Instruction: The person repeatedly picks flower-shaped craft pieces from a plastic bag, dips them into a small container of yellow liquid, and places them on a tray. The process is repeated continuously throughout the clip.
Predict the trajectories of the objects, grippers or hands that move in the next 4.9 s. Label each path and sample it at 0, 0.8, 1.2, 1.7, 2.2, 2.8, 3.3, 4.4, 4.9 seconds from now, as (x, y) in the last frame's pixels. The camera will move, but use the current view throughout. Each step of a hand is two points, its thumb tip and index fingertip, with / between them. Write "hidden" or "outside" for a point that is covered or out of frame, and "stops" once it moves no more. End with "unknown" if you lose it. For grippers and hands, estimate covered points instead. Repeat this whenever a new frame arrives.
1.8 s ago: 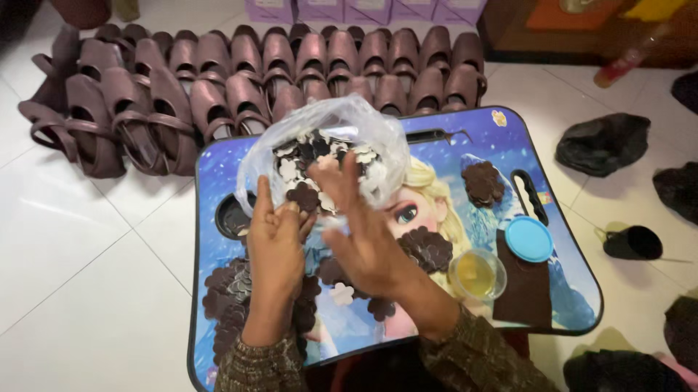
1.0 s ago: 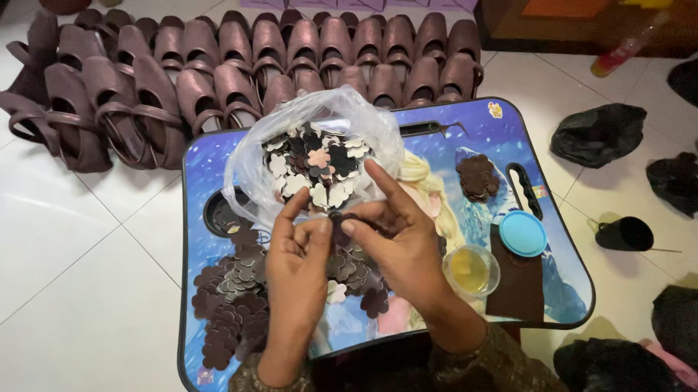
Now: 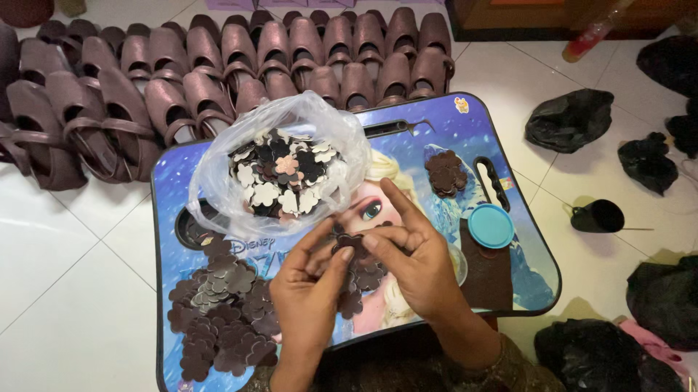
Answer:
brown flower-shaped craft piece: (350, 244) (448, 192) (430, 197) stops
brown flower piece with white back: hidden hidden hidden hidden hidden (278, 203) (277, 204) (360, 262) (369, 280)
brown flower piece with white back: hidden hidden hidden hidden (291, 155) (300, 196) stops
left hand: (349, 251)/(329, 218) (245, 197)/(240, 196) (250, 151)/(233, 137) (294, 142)/(288, 137) (276, 142)/(264, 144) (286, 212)/(273, 199) (267, 200)/(258, 201) (347, 270)/(352, 249) (357, 287)/(347, 248)
right hand: (371, 242)/(385, 185) (456, 186)/(470, 142) (453, 202)/(472, 154) (436, 240)/(445, 195) (435, 237)/(444, 194) (430, 243)/(440, 198) (427, 249)/(437, 205) (392, 283)/(374, 266) (396, 294)/(375, 271)

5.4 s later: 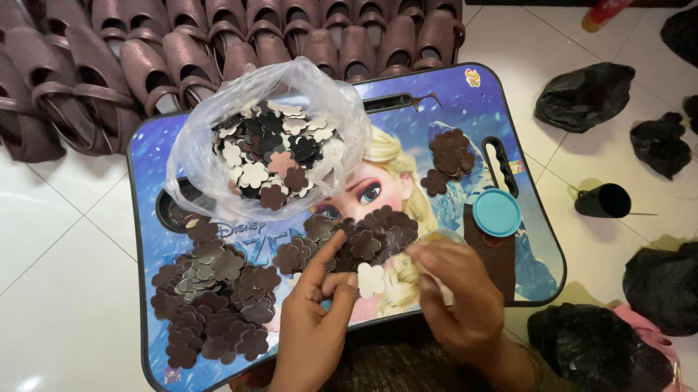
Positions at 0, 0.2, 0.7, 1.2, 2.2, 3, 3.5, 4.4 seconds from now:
brown flower piece with white back: (371, 280) (378, 293) (416, 264) (407, 269) (372, 290) (368, 297) (362, 290) (369, 289)
left hand: (355, 283)/(338, 237) (363, 295)/(351, 250) (355, 251)/(341, 235) (341, 242)/(339, 229) (333, 274)/(354, 253) (359, 287)/(346, 246) (358, 295)/(329, 246) (367, 295)/(331, 242)
right hand: (424, 275)/(424, 255) (397, 298)/(408, 262) (434, 274)/(459, 225) (430, 274)/(445, 223) (389, 282)/(376, 215) (385, 288)/(376, 218) (399, 273)/(402, 209) (383, 292)/(387, 222)

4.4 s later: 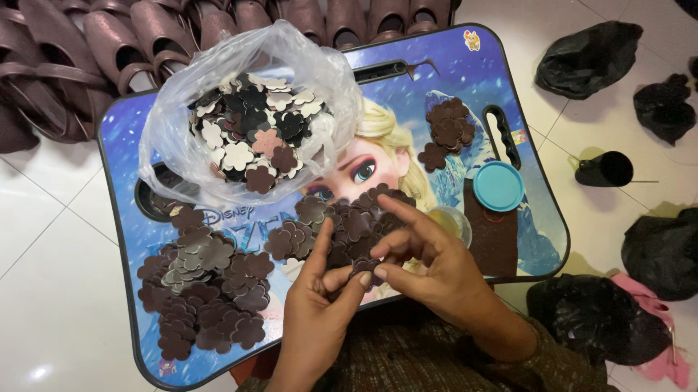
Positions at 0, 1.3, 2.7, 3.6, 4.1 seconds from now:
brown flower piece with white back: (368, 270) (373, 264) (432, 146) stops
brown flower piece with white back: (284, 159) (284, 159) (283, 165) (338, 229) (380, 247)
left hand: (366, 277)/(326, 224) (370, 276)/(313, 211) (278, 169)/(270, 164) (330, 235)/(322, 208) (363, 256)/(343, 212)
right hand: (382, 274)/(384, 201) (382, 272)/(389, 198) (420, 269)/(435, 225) (438, 282)/(465, 257) (455, 294)/(447, 266)

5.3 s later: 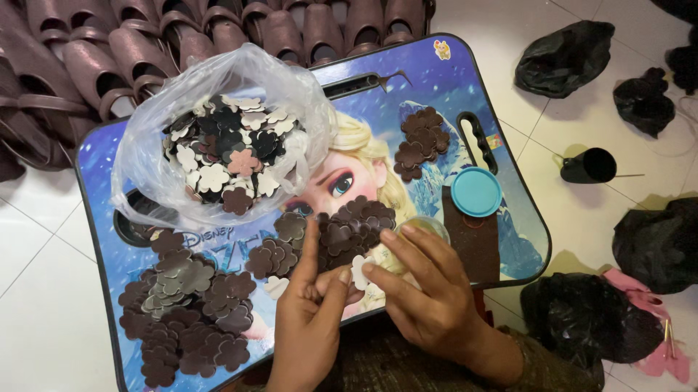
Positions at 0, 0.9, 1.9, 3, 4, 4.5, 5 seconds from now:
brown flower piece with white back: (363, 272) (381, 280) (373, 263) (353, 291) (350, 302) (346, 305) (344, 293)
left hand: (345, 276)/(310, 225) (301, 271)/(301, 263) (331, 244)/(325, 236) (307, 276)/(326, 245) (317, 288)/(303, 244) (316, 288)/(298, 245) (338, 295)/(293, 241)
right hand: (391, 284)/(370, 266) (400, 287)/(411, 238) (391, 269)/(407, 208) (368, 287)/(373, 214) (360, 300)/(354, 229) (356, 301)/(349, 230) (371, 284)/(375, 217)

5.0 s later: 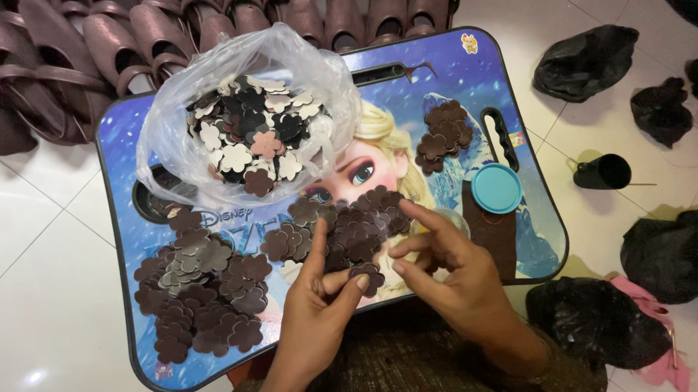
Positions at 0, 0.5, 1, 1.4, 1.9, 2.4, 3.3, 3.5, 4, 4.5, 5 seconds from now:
brown flower piece with white back: (366, 279) (365, 268) (362, 274) (372, 262) (374, 272) (377, 264) (434, 152) stops
left hand: (364, 278)/(319, 224) (367, 281)/(309, 221) (365, 275)/(313, 225) (381, 297)/(319, 227) (369, 279)/(315, 223) (377, 279)/(329, 216) (255, 124)/(223, 104) (263, 104)/(257, 86) (285, 97)/(279, 85) (250, 159)/(248, 138) (267, 187)/(247, 159)
right hand: (401, 268)/(406, 203) (383, 280)/(386, 217) (381, 282)/(382, 219) (394, 267)/(400, 206) (392, 271)/(398, 203) (389, 270)/(393, 201) (471, 189)/(509, 130) (476, 204)/(509, 148) (470, 213)/(499, 160) (469, 216)/(495, 164) (457, 240)/(463, 211)

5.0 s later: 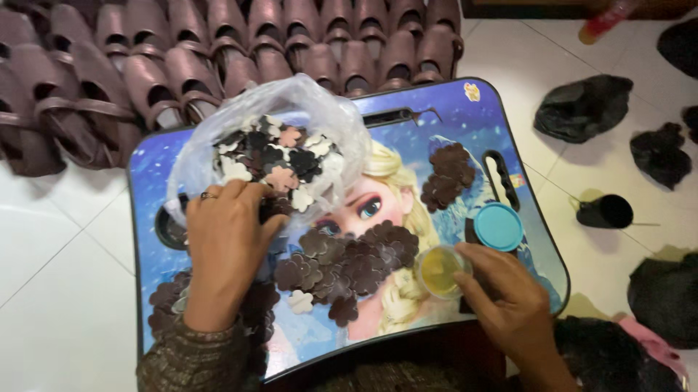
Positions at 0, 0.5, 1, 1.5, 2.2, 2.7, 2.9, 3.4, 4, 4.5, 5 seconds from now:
brown flower piece with white back: (275, 208) (281, 204) (348, 291) (370, 290) (383, 308) (392, 325) (394, 333) (402, 281) (394, 301) (389, 322) (387, 326)
left hand: (282, 220)/(266, 194) (265, 206)/(265, 195) (349, 294)/(340, 268) (356, 298)/(343, 258) (365, 311)/(335, 263) (377, 320)/(354, 268) (378, 326)/(358, 273) (369, 289)/(357, 267) (352, 292)/(372, 270) (347, 296)/(361, 270) (347, 299)/(359, 271)
right hand: (460, 278)/(466, 250) (419, 308)/(436, 269) (437, 331)/(454, 297) (440, 345)/(445, 315) (413, 332)/(396, 309) (425, 328)/(423, 308) (414, 340)/(421, 298) (421, 288)/(429, 239) (412, 301)/(413, 243) (409, 319)/(399, 245) (405, 322)/(398, 248)

